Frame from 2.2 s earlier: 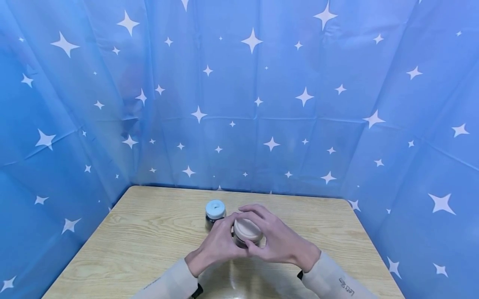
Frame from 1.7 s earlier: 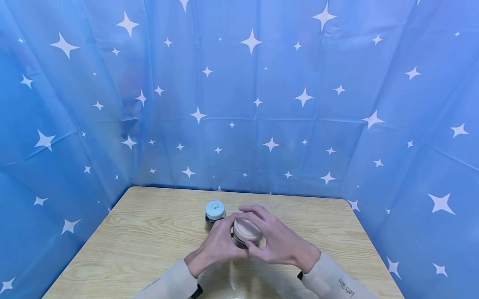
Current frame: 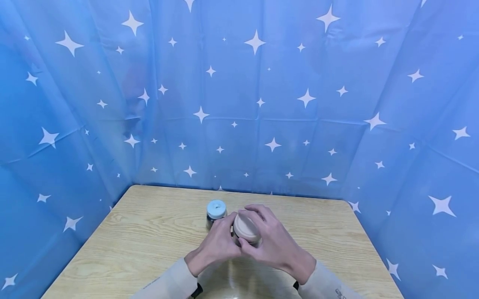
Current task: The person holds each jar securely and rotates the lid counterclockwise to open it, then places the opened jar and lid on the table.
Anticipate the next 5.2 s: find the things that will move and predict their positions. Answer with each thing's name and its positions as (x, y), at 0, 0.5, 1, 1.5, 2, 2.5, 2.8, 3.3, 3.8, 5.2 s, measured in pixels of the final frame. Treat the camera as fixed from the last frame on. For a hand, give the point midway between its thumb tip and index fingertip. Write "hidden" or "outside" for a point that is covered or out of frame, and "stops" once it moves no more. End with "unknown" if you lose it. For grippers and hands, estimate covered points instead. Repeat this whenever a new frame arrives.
wide clear jar of dark tea leaves: (242, 238) (243, 238) (243, 236) (244, 232) (246, 230) (246, 230) (246, 230) (245, 230) (244, 230) (237, 222)
round beige lid: (246, 227) (248, 227) (250, 225) (257, 218) (273, 213) (286, 210) (290, 213) (298, 218) (301, 224) (302, 229)
left hand: (255, 233) (257, 231) (256, 233) (257, 234) (257, 234) (257, 235) (256, 234) (256, 235) (255, 233) (249, 225)
right hand: (245, 227) (246, 227) (248, 225) (256, 219) (270, 213) (285, 208) (290, 209) (298, 216) (303, 224) (303, 219)

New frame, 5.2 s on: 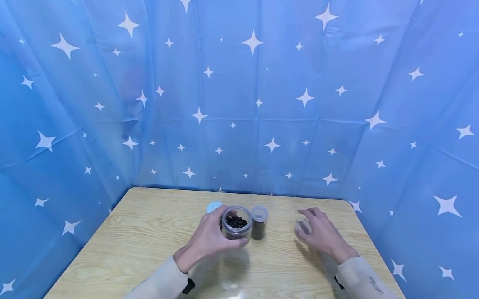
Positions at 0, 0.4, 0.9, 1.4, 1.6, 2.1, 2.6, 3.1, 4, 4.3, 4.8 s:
wide clear jar of dark tea leaves: (237, 224) (228, 215) (215, 206) (196, 201) (191, 201) (183, 204) (182, 209) stops
left hand: (248, 227) (240, 218) (226, 207) (207, 202) (201, 202) (193, 203) (191, 208) (191, 211) (193, 212) (192, 210) (189, 201)
right hand: (303, 220) (302, 220) (298, 223) (298, 228) (297, 228) (293, 227) (291, 228) (288, 229) (278, 227) (276, 226) (272, 224)

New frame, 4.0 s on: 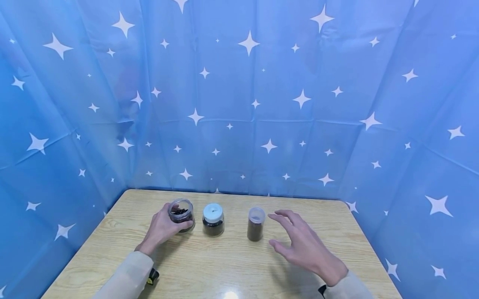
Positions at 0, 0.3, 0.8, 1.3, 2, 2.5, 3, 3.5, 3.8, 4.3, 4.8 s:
left hand: (190, 214) (189, 211) (185, 203) (199, 204) (216, 211) (221, 215) (220, 216) (219, 219) (219, 220) (221, 221) (226, 222)
right hand: (276, 228) (274, 228) (269, 226) (265, 224) (258, 223) (251, 223) (245, 222) (241, 221) (240, 221) (237, 221) (234, 219)

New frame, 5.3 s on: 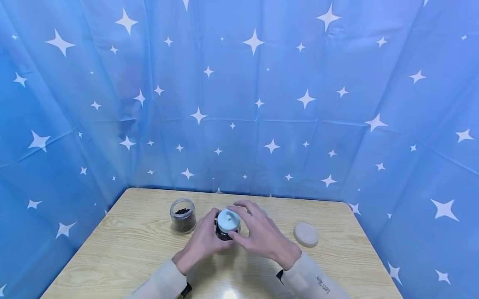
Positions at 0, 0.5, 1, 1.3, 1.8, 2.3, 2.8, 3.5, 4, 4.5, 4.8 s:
small jar with light blue lid: (228, 224) (236, 231) (241, 233) (243, 233) (245, 237) (246, 238) (248, 240) (249, 242) (249, 239) stops
left hand: (237, 229) (243, 235) (252, 234) (254, 234) (256, 239) stops
right hand: (234, 220) (234, 228) (240, 228) (241, 228) (243, 233) (244, 235) (246, 237) (249, 240) (246, 236) stops

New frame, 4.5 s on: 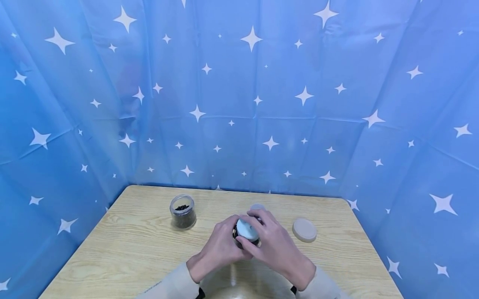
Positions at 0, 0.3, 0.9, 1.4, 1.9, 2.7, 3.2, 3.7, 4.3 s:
right hand: (245, 229) (245, 229) (245, 230) (247, 235) (248, 239) (243, 230) (244, 230) (244, 233) (245, 235)

